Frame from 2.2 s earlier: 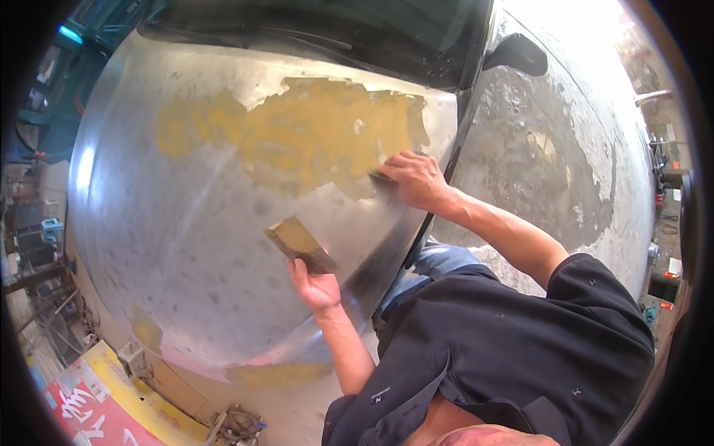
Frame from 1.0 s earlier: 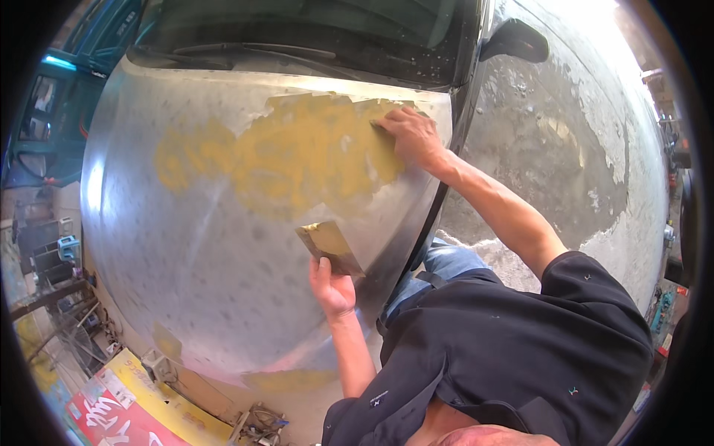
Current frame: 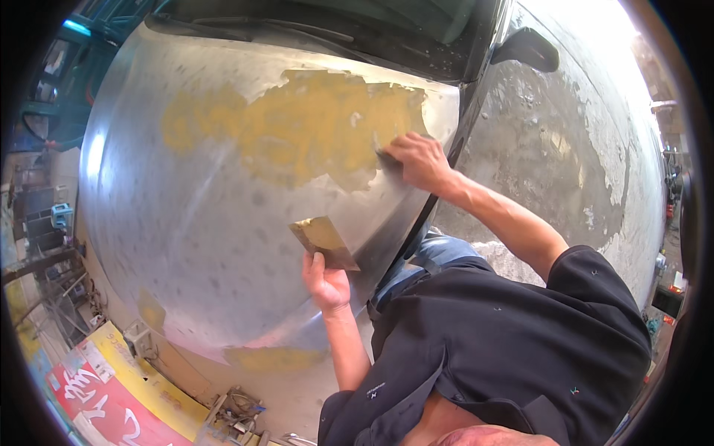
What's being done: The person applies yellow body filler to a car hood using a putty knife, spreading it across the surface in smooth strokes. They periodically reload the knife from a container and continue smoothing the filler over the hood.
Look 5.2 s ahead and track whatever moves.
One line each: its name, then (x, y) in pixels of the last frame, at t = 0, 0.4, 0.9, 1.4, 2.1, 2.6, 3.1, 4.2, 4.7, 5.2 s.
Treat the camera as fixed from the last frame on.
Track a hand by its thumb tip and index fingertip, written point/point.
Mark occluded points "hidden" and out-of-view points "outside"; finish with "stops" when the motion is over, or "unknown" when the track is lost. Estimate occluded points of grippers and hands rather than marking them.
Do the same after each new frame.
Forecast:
metal putty scraper blade: (388, 158) (409, 109) (386, 197) (406, 198) (421, 145) (388, 124) (364, 110) (231, 158) (212, 97) (215, 112)
metal putty scraper blade with yellow filler blob: (324, 243) (317, 246) (321, 247) (317, 244) (314, 242) (305, 252) (302, 260) (248, 215) (234, 239) (241, 237)
left hand: (315, 256)/(313, 234) (310, 260)/(305, 238) (312, 260)/(308, 240) (308, 255)/(306, 238) (309, 252)/(308, 237) (300, 260)/(297, 245) (297, 268)/(293, 253) (243, 229)/(238, 213) (230, 254)/(225, 240) (238, 253)/(233, 236)
right hand: (404, 159)/(386, 150) (419, 124)/(401, 112) (397, 201)/(384, 194) (404, 181)/(391, 173) (431, 151)/(418, 135) (404, 114)/(389, 104) (367, 113)/(356, 109) (253, 172)/(222, 185) (230, 93)/(213, 99) (227, 106)/(214, 108)

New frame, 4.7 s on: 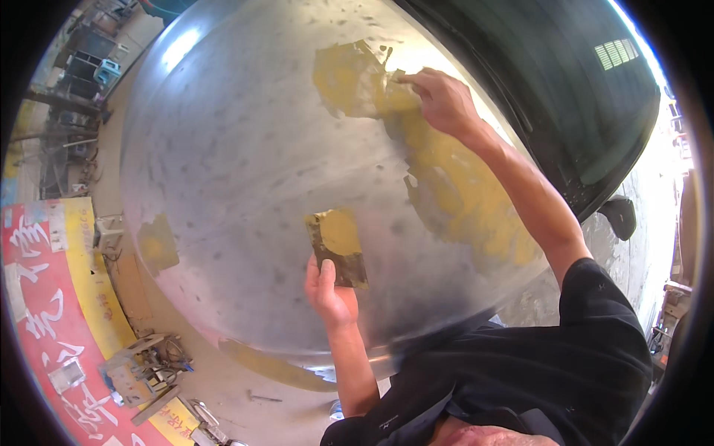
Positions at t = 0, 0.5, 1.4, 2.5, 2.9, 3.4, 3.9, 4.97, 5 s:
metal putty scraper blade: (402, 80) (379, 93) (394, 128) (399, 142) (346, 59) (360, 60) (357, 106) (368, 94) (369, 96)
right hand: (425, 94)/(401, 83) (399, 98)/(380, 87) (413, 114)/(389, 107) (423, 138)/(398, 135) (364, 61)/(344, 56) (380, 67)/(357, 60) (379, 103)/(354, 98) (392, 91)/(365, 89) (394, 93)/(366, 92)

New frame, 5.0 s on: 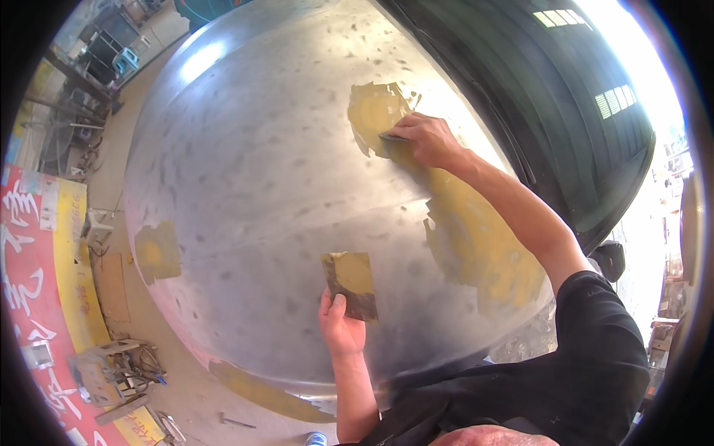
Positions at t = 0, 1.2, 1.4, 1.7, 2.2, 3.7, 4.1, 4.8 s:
metal putty scraper blade: (394, 137) (396, 156) (405, 181) (440, 135) (421, 150) (412, 119) (419, 177) (430, 177)
right hand: (417, 138)/(392, 133) (417, 157)/(392, 149) (427, 180)/(404, 172) (456, 153)/(436, 140) (438, 156)/(419, 141) (424, 124)/(410, 115) (435, 182)/(416, 167) (443, 177)/(427, 165)

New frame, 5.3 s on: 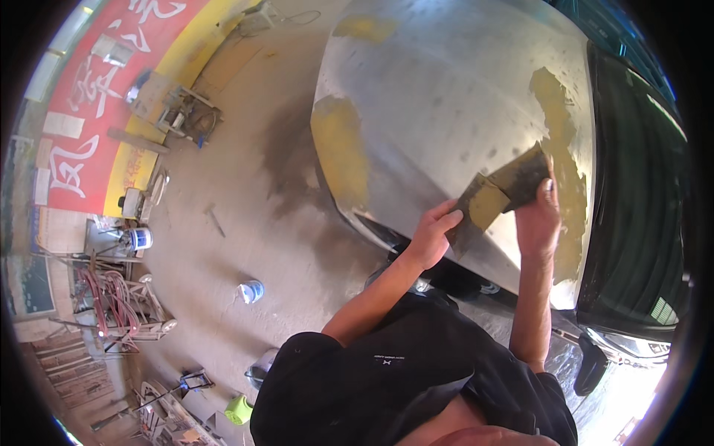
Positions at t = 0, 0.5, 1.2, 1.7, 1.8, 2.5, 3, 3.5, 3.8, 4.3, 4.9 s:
metal putty scraper blade: (520, 176) (380, 282) (232, 287) (222, 267) (206, 252) (168, 268) (144, 275) (139, 249) (128, 211) (123, 151) (111, 119)
metal putty scraper blade with yellow filler blob: (477, 212) (358, 278) (219, 295) (183, 276) (177, 270) (169, 286) (154, 287) (142, 250) (125, 229) (124, 188) (120, 133)
left hand: (455, 211)/(467, 198) (341, 280)/(354, 259) (212, 295)/(218, 285) (182, 286)/(181, 274) (181, 282)/(177, 273) (175, 284)/(168, 278) (161, 290)/(157, 283) (144, 259)/(148, 254) (127, 229)/(128, 230) (119, 192)/(126, 188) (115, 137)/(120, 137)
right hand: (544, 180)/(533, 154) (382, 278)/(372, 257) (218, 265)/(218, 269) (209, 253)/(211, 255) (199, 242)/(200, 245) (159, 256)/(162, 261) (135, 263)/(139, 266) (132, 237)/(135, 240) (125, 202)/(125, 210) (122, 142)/(123, 145) (111, 120)/(111, 119)

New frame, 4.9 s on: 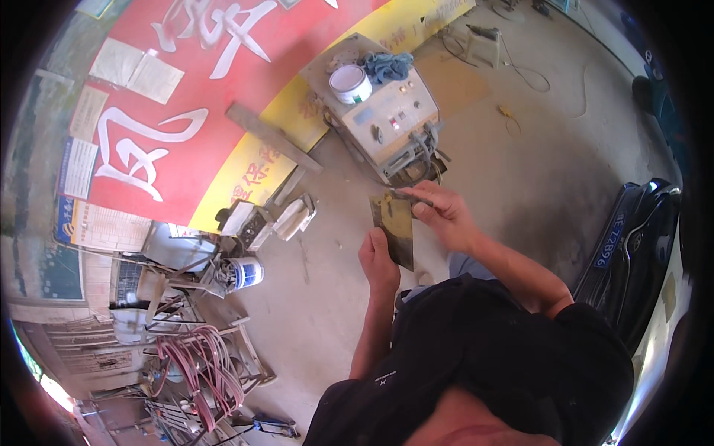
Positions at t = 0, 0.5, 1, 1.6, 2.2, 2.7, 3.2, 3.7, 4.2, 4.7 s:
metal putty scraper blade: (405, 197) (381, 128) (352, 95) (285, 98) (308, 98) (300, 102) (314, 98) (315, 106) stops
metal putty scraper blade with yellow filler blob: (393, 229) (350, 158) (320, 119) (269, 104) (290, 101) (280, 107) (296, 102) (298, 109) (299, 115) (299, 116)
left hand: (373, 229)/(390, 237) (332, 162)/(350, 156) (306, 122)/(321, 114) (284, 103)/(292, 102) (278, 98)/(295, 99) (278, 102)/(293, 103) (282, 98)/(301, 101) (290, 107)/(301, 107) (281, 114)/(299, 112) (281, 114)/(300, 113)
right hand: (414, 207)/(399, 192) (385, 125)/(371, 125) (357, 83)/(357, 84) (331, 99)/(338, 72) (344, 107)/(344, 78) (352, 116)/(343, 87) (358, 113)/(352, 95) (356, 113)/(345, 86) (346, 100)/(342, 81) (349, 104)/(343, 84)

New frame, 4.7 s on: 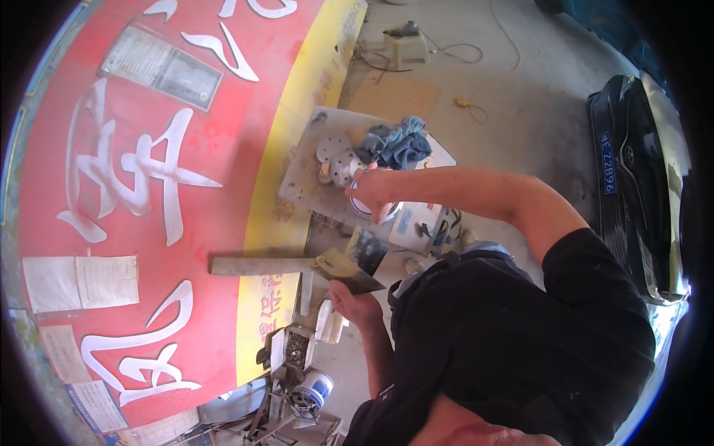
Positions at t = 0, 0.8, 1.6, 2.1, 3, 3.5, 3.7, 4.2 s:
metal putty scraper blade: (366, 251) (368, 257) (362, 261) (360, 266) (362, 266) (373, 238) (389, 220) (381, 220)
metal putty scraper blade with yellow filler blob: (348, 272) (351, 278) (347, 284) (345, 289) (343, 288) (351, 255) (365, 239) (385, 238)
round white can lid: (374, 195) (375, 198) (376, 196) (379, 196) (368, 160) (346, 146) stops
left hand: (327, 284)/(342, 265) (331, 291)/(346, 271) (333, 296)/(344, 278) (329, 305)/(339, 285) (329, 300)/(339, 279) (336, 271)/(348, 256) (349, 251)/(365, 240) (366, 227)/(378, 236)
right hand: (384, 218)/(352, 190) (379, 216)/(350, 193) (386, 211)/(352, 189) (394, 213)/(355, 188) (362, 151)/(350, 136) (388, 127)/(386, 132) (401, 205)/(390, 210) (404, 218)/(391, 211)

